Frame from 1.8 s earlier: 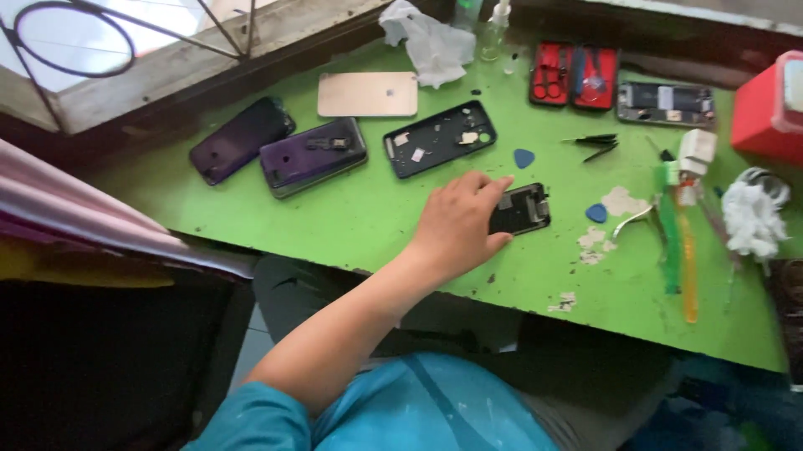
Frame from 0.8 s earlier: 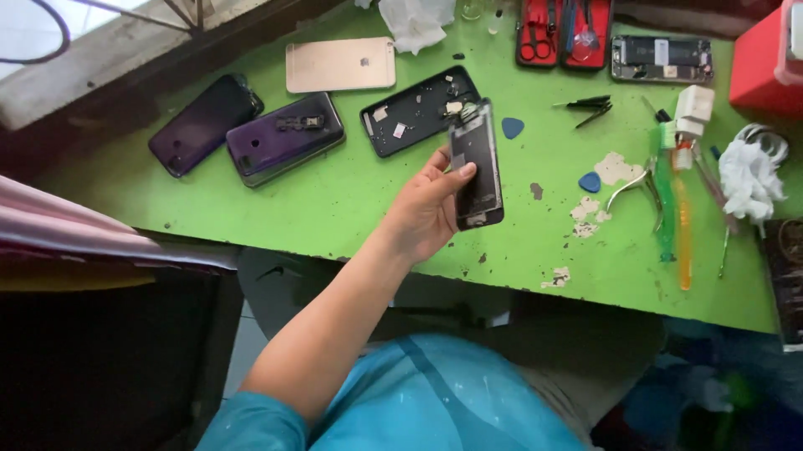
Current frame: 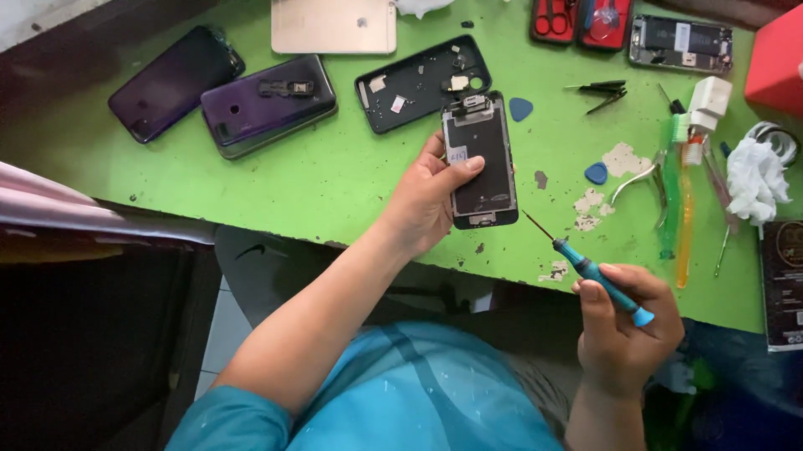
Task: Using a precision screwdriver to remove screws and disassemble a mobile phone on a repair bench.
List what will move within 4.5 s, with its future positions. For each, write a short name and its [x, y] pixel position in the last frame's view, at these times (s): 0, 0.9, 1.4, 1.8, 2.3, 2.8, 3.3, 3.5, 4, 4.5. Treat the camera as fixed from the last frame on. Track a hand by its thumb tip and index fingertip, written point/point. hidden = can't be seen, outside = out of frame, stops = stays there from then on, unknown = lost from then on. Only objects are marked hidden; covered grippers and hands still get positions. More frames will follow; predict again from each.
black phone screen assembly: [479, 159] [453, 166] [457, 163] [462, 164] stops
blue precision screwdriver: [590, 271] [555, 227] [549, 205] [540, 198] [546, 205] [534, 209] [526, 218] [528, 213] [529, 206] [530, 206]
left hand: [478, 163]/[471, 135] [408, 131]/[480, 131] [431, 132]/[488, 143] [435, 133]/[490, 144] [436, 133]/[492, 142] [439, 134]/[494, 144] [437, 133]/[491, 142] [436, 132]/[491, 143] [436, 131]/[495, 145] [436, 132]/[498, 154]
right hand: [587, 285]/[604, 272] [548, 230]/[647, 216] [516, 214]/[602, 196] [502, 211]/[583, 188] [517, 216]/[601, 195] [508, 227]/[573, 200] [516, 230]/[572, 214] [526, 225]/[569, 210] [539, 218]/[577, 202] [550, 213]/[572, 196]

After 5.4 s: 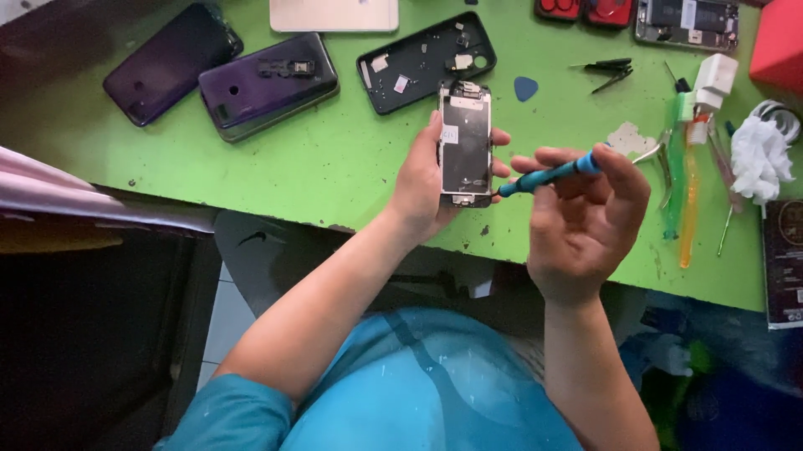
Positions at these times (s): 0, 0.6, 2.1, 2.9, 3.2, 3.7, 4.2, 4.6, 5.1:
black phone screen assembly: [465, 145] [468, 145] [511, 165] [515, 173] stops
blue precision screwdriver: [543, 177] [560, 174] [604, 154] [594, 155] [606, 160] [637, 175] [646, 177] [611, 175] [618, 185]
left hand: [439, 112]/[504, 136] [441, 112]/[497, 119] [516, 183]/[513, 131] [537, 146]/[534, 139] [528, 113]/[520, 110] [535, 81]/[525, 84] [523, 110]/[509, 107] [494, 202]/[493, 149] [520, 180]/[518, 154]
right hand: [545, 189]/[591, 161] [552, 185]/[619, 159] [641, 156]/[664, 158] [627, 153]/[658, 155] [642, 161]/[672, 163] [667, 173]/[704, 179] [678, 174]/[715, 180] [644, 176]/[666, 178] [681, 183]/[662, 183]

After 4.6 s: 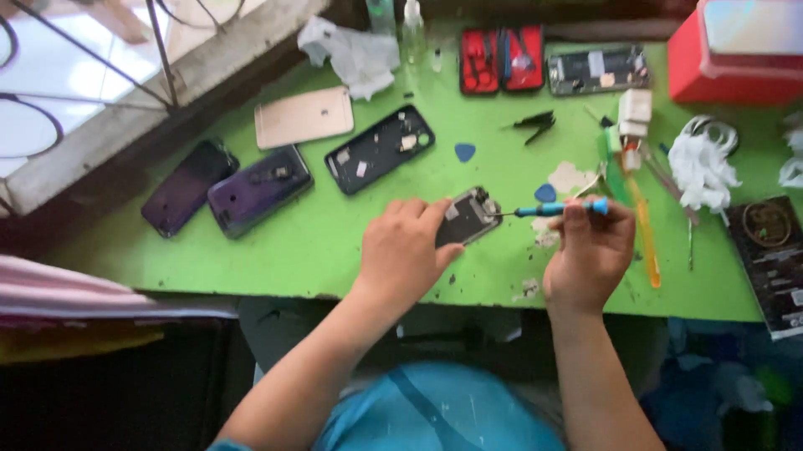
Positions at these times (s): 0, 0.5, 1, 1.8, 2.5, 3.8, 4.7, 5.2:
black phone screen assembly: [457, 222] [454, 223] [385, 202] [391, 194] stops
blue precision screwdriver: [552, 209] [559, 217] [516, 224] [454, 230] [452, 233] [435, 233] [427, 230] [434, 228]
left hand: [454, 249]/[443, 205] [463, 228]/[462, 206] [360, 185]/[396, 171] [370, 186]/[399, 171] stops
right hand: [579, 206]/[602, 203] [611, 206]/[597, 209] [522, 233]/[528, 221] [436, 244]/[488, 211] [431, 246]/[486, 208] [448, 242]/[461, 214] [445, 238]/[451, 209] [445, 236]/[465, 202]

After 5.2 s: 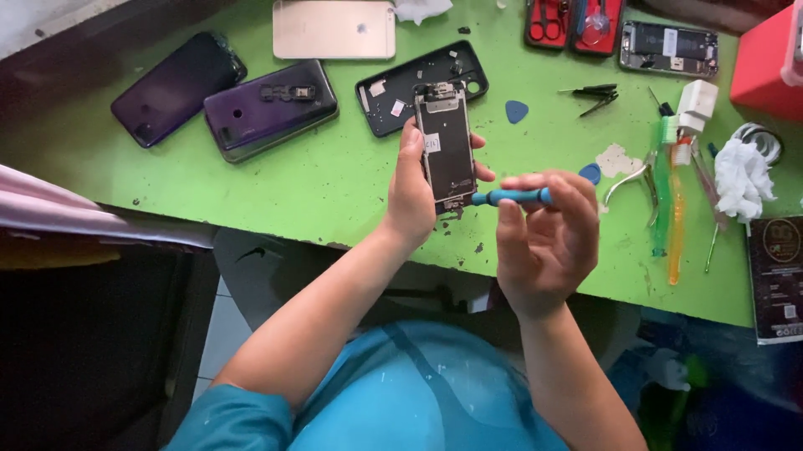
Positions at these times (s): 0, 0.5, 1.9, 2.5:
black phone screen assembly: [447, 147] [448, 147] [509, 183] [508, 185]
blue precision screwdriver: [508, 197] [521, 194] [599, 190] [593, 197]
left hand: [416, 136]/[451, 118] [416, 134]/[451, 117] [514, 213]/[515, 152] [529, 191]/[524, 159]
right hand: [513, 206]/[563, 174] [516, 203]/[576, 172] [646, 191]/[653, 202] [637, 194]/[642, 208]

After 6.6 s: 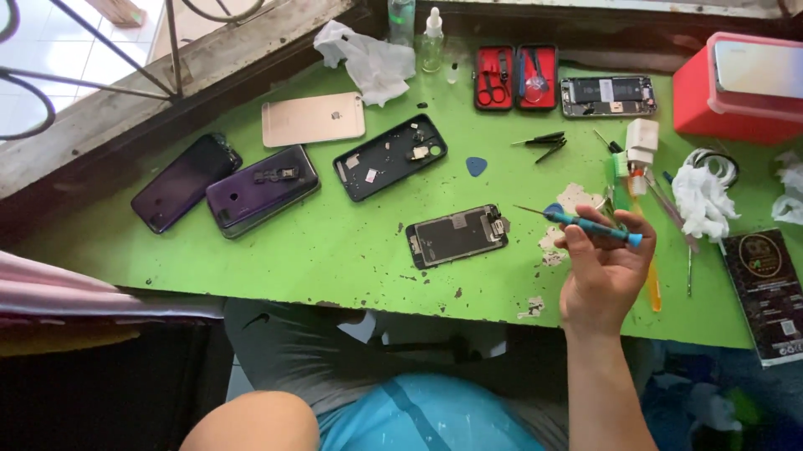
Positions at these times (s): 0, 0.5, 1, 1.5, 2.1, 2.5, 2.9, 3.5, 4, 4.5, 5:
black phone screen assembly: [457, 236] [467, 231] [470, 227] [438, 206] [437, 207] [437, 207] [438, 207] [439, 207] [440, 228] [421, 244] [425, 238]
blue precision screwdriver: [578, 222] [551, 231] [577, 234] [548, 253] [530, 253] [532, 244] [532, 242] [540, 243] [581, 187] [523, 172] [513, 177]
left hand: [517, 356]/[421, 373] [465, 257]/[454, 204] [474, 251]/[472, 232] [390, 178]/[447, 174] [359, 183]/[443, 175] [360, 184]/[442, 175] [360, 186]/[440, 175] [362, 184]/[443, 176] [413, 198]/[462, 193] [422, 233]/[428, 199] [430, 224]/[413, 180]
right hand: [570, 226]/[619, 213] [533, 236]/[595, 214] [579, 239]/[647, 222] [536, 262]/[625, 244] [523, 264]/[592, 244] [528, 252]/[589, 230] [528, 247]/[586, 226] [542, 248]/[600, 227] [577, 191]/[659, 174] [547, 164]/[556, 172] [535, 171]/[525, 170]

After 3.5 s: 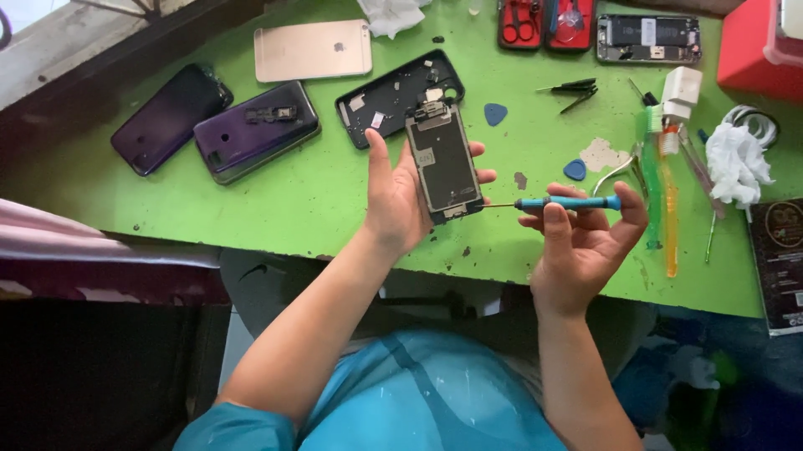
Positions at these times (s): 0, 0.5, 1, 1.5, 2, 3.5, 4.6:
black phone screen assembly: [444, 162] [445, 185] [423, 202] [428, 195] stops
blue precision screwdriver: [552, 203] [609, 140] [540, 123] [528, 129] [525, 134] [527, 139] [518, 137]
left hand: [360, 133]/[451, 126] [416, 150]/[470, 147] [425, 190]/[432, 153] [435, 180]/[416, 131] [432, 179]/[418, 131] [442, 186]/[429, 140] [438, 179]/[421, 135]
right hand: [554, 208]/[621, 186] [603, 145]/[706, 124] [569, 114]/[577, 124] [554, 123]/[542, 121] [552, 125]/[545, 127] [550, 127]/[546, 125] [523, 147]/[532, 116]

